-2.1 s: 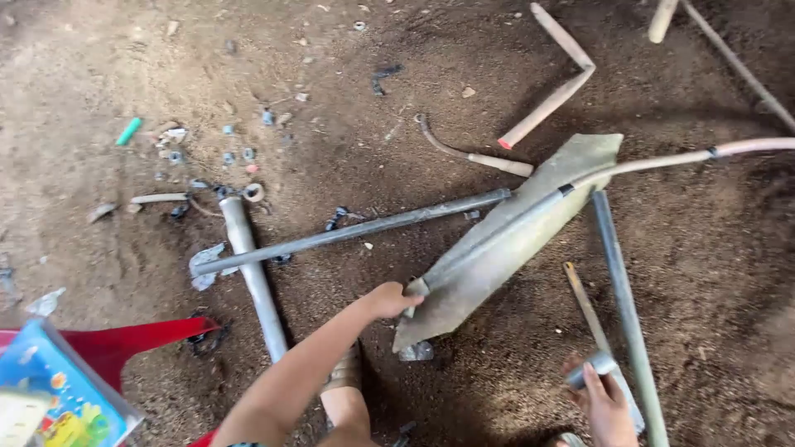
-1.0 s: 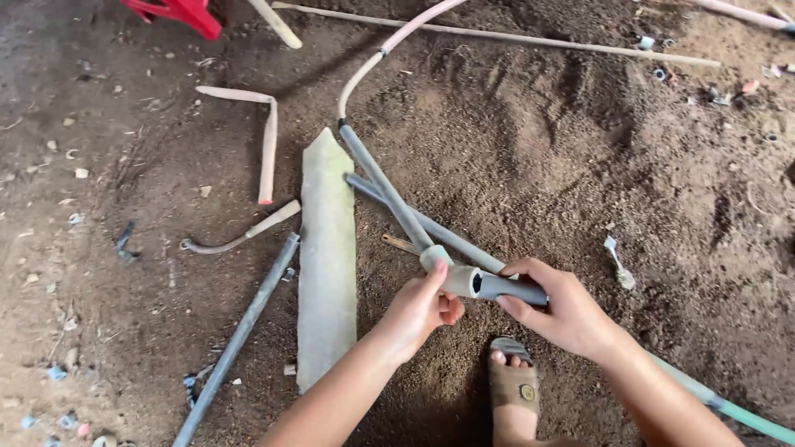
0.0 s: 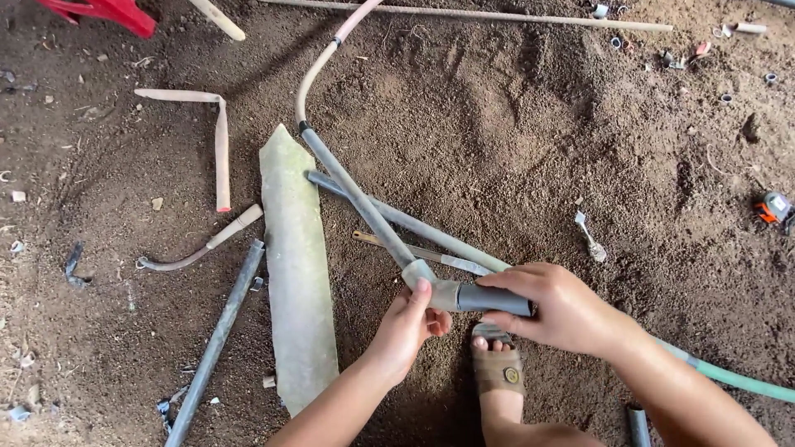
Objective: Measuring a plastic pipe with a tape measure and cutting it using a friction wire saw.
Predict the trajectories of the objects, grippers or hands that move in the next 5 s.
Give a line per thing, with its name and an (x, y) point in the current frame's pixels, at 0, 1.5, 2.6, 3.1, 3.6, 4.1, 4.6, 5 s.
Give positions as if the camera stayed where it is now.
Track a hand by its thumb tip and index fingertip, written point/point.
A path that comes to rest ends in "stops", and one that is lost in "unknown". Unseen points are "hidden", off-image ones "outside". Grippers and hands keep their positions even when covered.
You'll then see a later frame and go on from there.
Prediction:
short grey plastic pipe piece: (494, 299) (469, 295) (460, 300) (456, 297) (458, 295) (474, 278) (475, 285) (487, 272)
grey pipe with elbow fitting and attached hose: (360, 202) (353, 195) (349, 196) (348, 198) (350, 201) (357, 201) (341, 233) (283, 253)
left hand: (423, 280)/(452, 293) (415, 271)/(431, 293) (411, 274)/(434, 294) (416, 276)/(428, 289) (421, 283)/(432, 291) (433, 278)/(440, 290) (400, 321)/(406, 326) (285, 344)/(294, 354)
right hand: (492, 318)/(484, 278) (459, 302)/(458, 289) (445, 320)/(450, 282) (445, 313)/(445, 281) (448, 311)/(447, 281) (480, 252)/(469, 271) (480, 267)/(470, 285) (494, 257)/(483, 271)

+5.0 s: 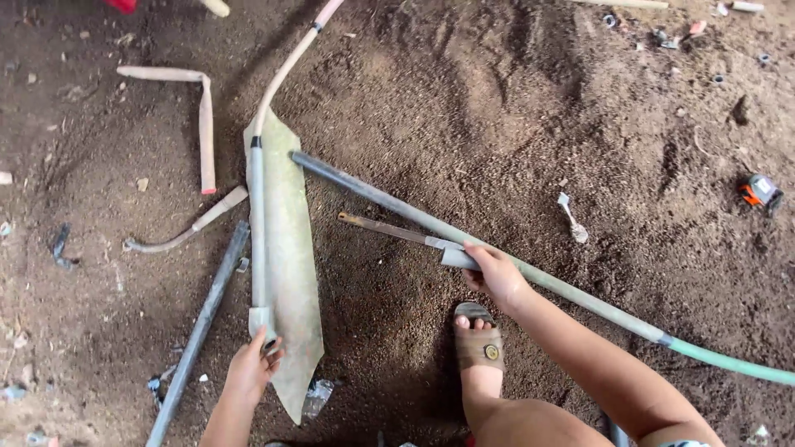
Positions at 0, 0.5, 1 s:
short grey plastic pipe piece: (461, 258) (446, 297) (582, 322)
left hand: (260, 328)/(270, 338) (281, 327)/(284, 324) unknown
right hand: (468, 244)/(457, 257) (445, 306)/(453, 293) (587, 340)/(583, 319)

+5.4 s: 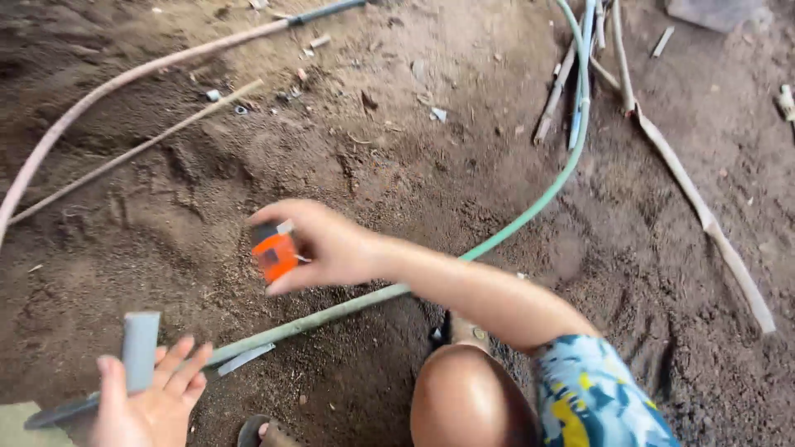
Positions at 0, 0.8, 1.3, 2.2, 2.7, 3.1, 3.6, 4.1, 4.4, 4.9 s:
short grey plastic pipe piece: (139, 350) (79, 425) outside outside outside outside outside outside outside (160, 438)
orange and grey tape measure: (275, 250) outside outside outside outside outside outside outside outside outside
long dark grey pipe with flared end: hidden hidden (386, 405) (261, 274) (264, 227) (255, 224) (213, 265) (52, 261) (123, 224) (151, 280)
left hand: (103, 361)/(161, 351) outside/(108, 421) outside outside outside outside outside outside outside outside
right hand: (278, 295)/(253, 221) (400, 298)/(403, 290) unknown

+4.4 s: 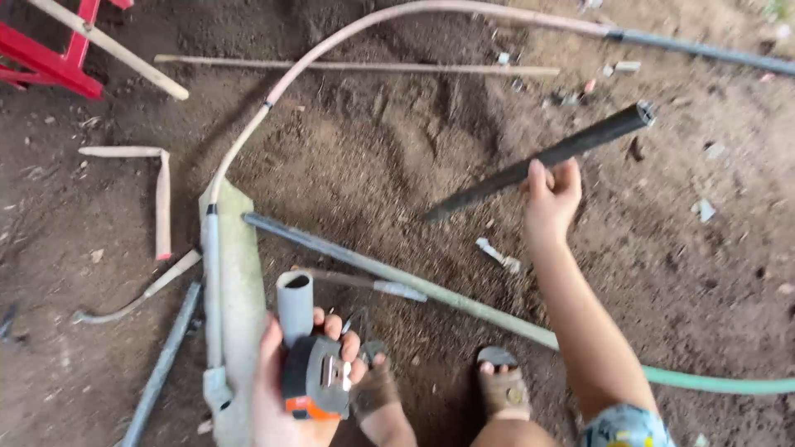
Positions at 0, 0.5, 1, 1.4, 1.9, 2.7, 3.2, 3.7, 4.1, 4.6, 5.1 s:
short grey plastic pipe piece: (296, 308) (353, 315) (364, 319) (358, 319) (311, 302) (337, 328) stops
orange and grey tape measure: (317, 379) (345, 375) (360, 372) (356, 369) (305, 356) (321, 383) (326, 382) stops
long dark grey pipe with flared end: (540, 161) (529, 218) (517, 219) (514, 220) (505, 210) (504, 272) stops
left hand: (272, 323)/(315, 321) (321, 321)/(351, 329) (343, 323)/(362, 329) (334, 321)/(358, 324) (282, 312)/(308, 307) (331, 338)/(335, 319) stops
right hand: (531, 172)/(541, 166) (604, 182)/(582, 177) (588, 186)/(568, 181) (583, 189)/(564, 186) (510, 228)/(503, 205) (471, 300)/(450, 273) (475, 299)/(451, 272) (475, 300)/(452, 273) (474, 300)/(450, 273) (470, 303)/(448, 276) (468, 302)/(444, 276)

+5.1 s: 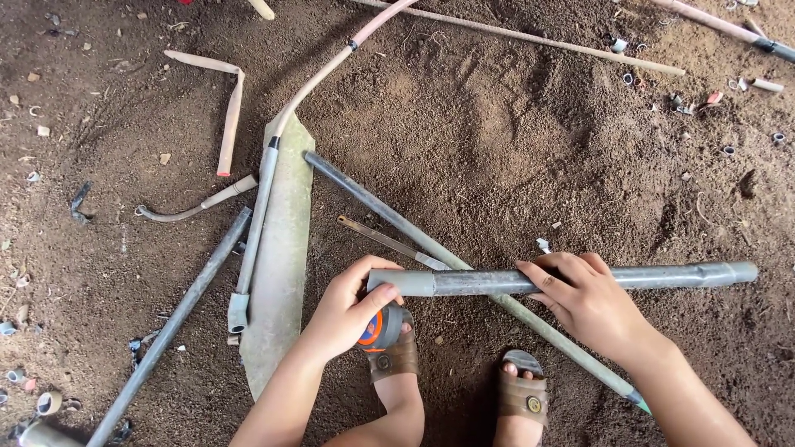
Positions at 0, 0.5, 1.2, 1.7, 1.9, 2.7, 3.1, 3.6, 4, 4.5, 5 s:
short grey plastic pipe piece: (401, 283) (398, 279) (359, 241) (376, 243) (351, 247) (325, 242) (324, 224) (333, 254) (366, 270) (359, 264) (348, 270)
orange and grey tape measure: (380, 325) (379, 320) (345, 284) (357, 299) (337, 313) (312, 316) (374, 278) (430, 268) (424, 265) (408, 236) (393, 253)
long dark grey pipe with flared end: (596, 278) (588, 278) (578, 309) hidden hidden hidden hidden (548, 325) stops
left hand: (396, 291)/(401, 273) (396, 284)/(400, 273) (334, 236)/(355, 251) (341, 242)/(363, 254) (308, 248)/(335, 258) (290, 248)/(330, 247) (289, 234)/(327, 223) (318, 281)/(350, 231) (367, 298)/(379, 259) (371, 265)/(357, 198) (361, 270)/(355, 231)
right hand: (536, 295)/(518, 261) (526, 295)/(513, 265) (535, 274)/(541, 247) (461, 283)/(453, 234) (426, 306)/(428, 239) (341, 344)/(276, 299) (375, 308)/(383, 264) (436, 264)/(427, 231) (415, 276)/(423, 228) (397, 243)/(396, 208) (386, 268)/(380, 235)

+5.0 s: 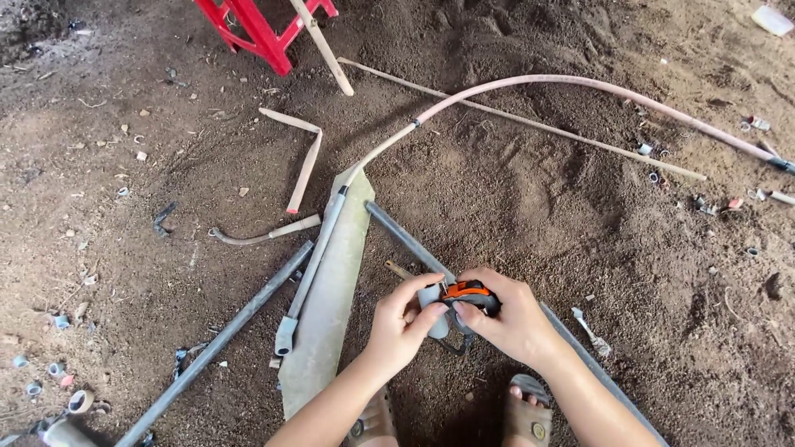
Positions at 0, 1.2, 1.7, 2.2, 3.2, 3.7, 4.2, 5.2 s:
short grey plastic pipe piece: (432, 310) (420, 303) (402, 293) (391, 291) (388, 327) (418, 335) (407, 322) (385, 307)
orange and grey tape measure: (471, 300) (467, 319) (464, 325) (449, 331) (453, 337) (465, 343) (454, 347) (431, 380)
left hand: (443, 312)/(442, 278) (422, 300)/(425, 271) (403, 288)/(400, 266) (387, 278)/(389, 262) (390, 303)/(390, 289) (439, 338)/(443, 325) (422, 316)/(421, 308) (394, 296)/(397, 295)
right hand: (465, 313)/(459, 284) (465, 335)/(456, 314) (461, 339)/(453, 313) (447, 342)/(447, 322) (447, 343)/(445, 318) (459, 329)/(447, 321) (450, 340)/(432, 321) (423, 374)/(409, 328)

